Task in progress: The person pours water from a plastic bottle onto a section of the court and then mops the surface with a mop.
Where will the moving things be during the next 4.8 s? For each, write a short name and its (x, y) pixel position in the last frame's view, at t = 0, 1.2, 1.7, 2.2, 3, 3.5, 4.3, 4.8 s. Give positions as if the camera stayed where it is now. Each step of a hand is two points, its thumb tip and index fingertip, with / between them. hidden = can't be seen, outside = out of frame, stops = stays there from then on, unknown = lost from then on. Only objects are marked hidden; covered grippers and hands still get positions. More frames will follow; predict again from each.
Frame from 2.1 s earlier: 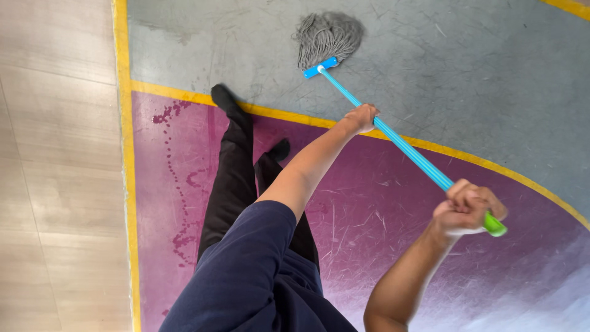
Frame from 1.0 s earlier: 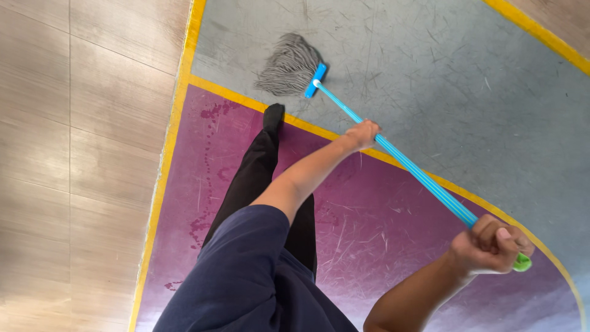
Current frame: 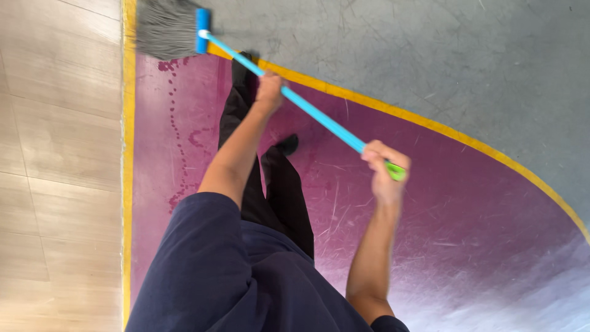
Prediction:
grey string mop with blue handle: (289, 94) (232, 126) (339, 170) (276, 156) (343, 195) (385, 229) (220, 197) (310, 241)
left hand: (281, 89)/(286, 89) (239, 116)/(231, 113) (339, 161)/(341, 159) (272, 147)/(276, 145) (332, 171)/(337, 167) (379, 213)/(380, 210) (220, 165)/(218, 155) (316, 214)/(317, 212)
right hand: (369, 155)/(365, 155) (296, 181)/(303, 190) (370, 253)/(373, 274) (356, 238)/(356, 244) (403, 285)/(401, 288) (455, 330)/outside (262, 267)/(264, 276) outside

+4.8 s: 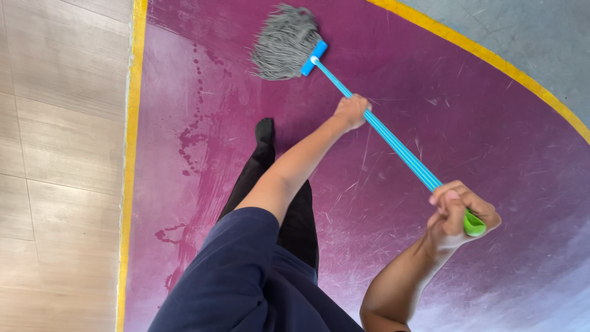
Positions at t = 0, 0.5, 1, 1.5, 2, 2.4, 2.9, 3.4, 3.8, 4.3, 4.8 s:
grey string mop with blue handle: (372, 119) (325, 118) (256, 114) (411, 171) (417, 199) (422, 211) (380, 148) (410, 104) (473, 11) outside outside
left hand: (365, 114)/(367, 114) (314, 113)/(318, 113) (243, 102)/(246, 95) (394, 155)/(399, 153) (396, 182)/(399, 180) (390, 182)/(393, 188) (387, 142)/(385, 146) (410, 119)/(407, 120) (458, 54)/(448, 41) outside outside
right hand: (451, 192)/(448, 211) (422, 182)/(421, 185) (309, 166)/(313, 173) (474, 250)/(473, 261) (491, 266)/(484, 275) (538, 279)/(523, 304) (379, 221)/(379, 219) (407, 173)/(416, 163) (475, 89)/(485, 72) outside outside

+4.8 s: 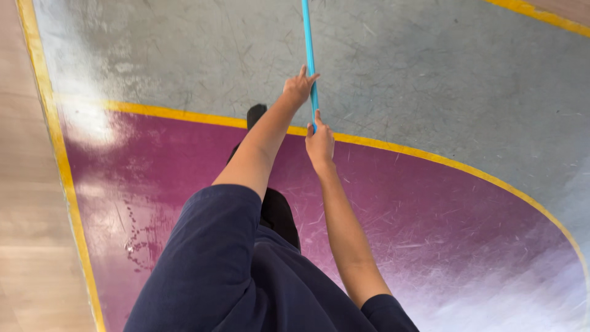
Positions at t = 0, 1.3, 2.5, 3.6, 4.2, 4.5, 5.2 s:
grey string mop with blue handle: (310, 51) (307, 205) (263, 297) (263, 324) (159, 294) (142, 286) (197, 319)
left hand: (309, 86)/(319, 71) (310, 184)/(310, 181) (269, 278)/(270, 274) (274, 295)/(278, 290) (172, 267)/(173, 264) (156, 252)/(155, 248) (213, 296)/(216, 292)
right hand: (310, 126)/(319, 112) (322, 266)/(319, 273) outside outside outside outside outside

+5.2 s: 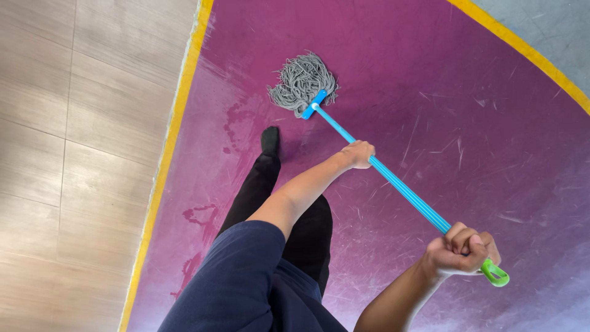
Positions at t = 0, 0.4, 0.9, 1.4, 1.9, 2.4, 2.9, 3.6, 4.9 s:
grey string mop with blue handle: (376, 163) (307, 125) (288, 137) (377, 236) (312, 214) (240, 180) (352, 256) (352, 262) (307, 248)
left hand: (369, 161)/(369, 160) (304, 121)/(299, 119) (282, 126)/(280, 119) (371, 215)/(372, 213) (311, 196)/(312, 193) (238, 166)/(242, 151) (350, 228)/(351, 227) (347, 239)/(350, 235) (309, 228)/(310, 227)
right hand: (482, 238)/(471, 257) (391, 179)/(392, 194) (342, 203)/(339, 204) outside (385, 311)/(379, 323) (286, 257)/(285, 266) outside outside outside

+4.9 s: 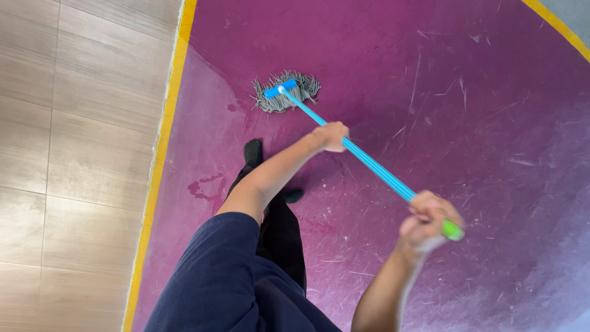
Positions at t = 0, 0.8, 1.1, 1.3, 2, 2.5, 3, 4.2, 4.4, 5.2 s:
grey string mop with blue handle: (350, 146) (319, 132) (363, 190) (373, 213) (295, 117) (334, 110) (357, 155) (397, 194) (367, 185) (353, 174)
left hand: (343, 143)/(342, 145) (308, 132)/(314, 118) (357, 179)/(354, 175) (363, 199)/(360, 199) (289, 113)/(289, 112) (330, 113)/(328, 112) (350, 159)/(352, 157) (383, 185)/(385, 187) (355, 179)/(357, 179) (331, 161)/(337, 158)
right hand: (431, 208)/(422, 217) (366, 200)/(363, 198) (427, 268)/(423, 275) (455, 291)/(448, 302) (355, 179)/(351, 184) (434, 168)/(438, 182) (475, 203)/(469, 219) (510, 258)/(505, 273) (470, 243)/(466, 255) (434, 227)/(429, 223)

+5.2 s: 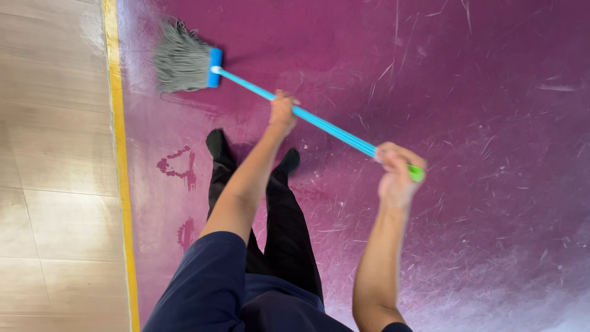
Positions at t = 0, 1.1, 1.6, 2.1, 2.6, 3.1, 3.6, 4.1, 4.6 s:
grey string mop with blue handle: (301, 113) (249, 137) (309, 139) (386, 169) (255, 171) (230, 180) (306, 210) (206, 196) (291, 231)
left hand: (292, 109)/(297, 104) (242, 137)/(236, 125) (299, 135)/(302, 134) (380, 164)/(382, 163) (261, 165)/(262, 162) (237, 169)/(238, 169) (311, 201)/(316, 201) (208, 185)/(211, 183) (290, 213)/(292, 215)
right hand: (391, 157)/(385, 153) (320, 166)/(314, 165) (405, 179)/(402, 177) (493, 248)/(482, 252) (334, 233)/(336, 232) (300, 247)/(302, 245) (389, 311)/(394, 331) (271, 240)/(268, 234) (364, 305)/(364, 305)

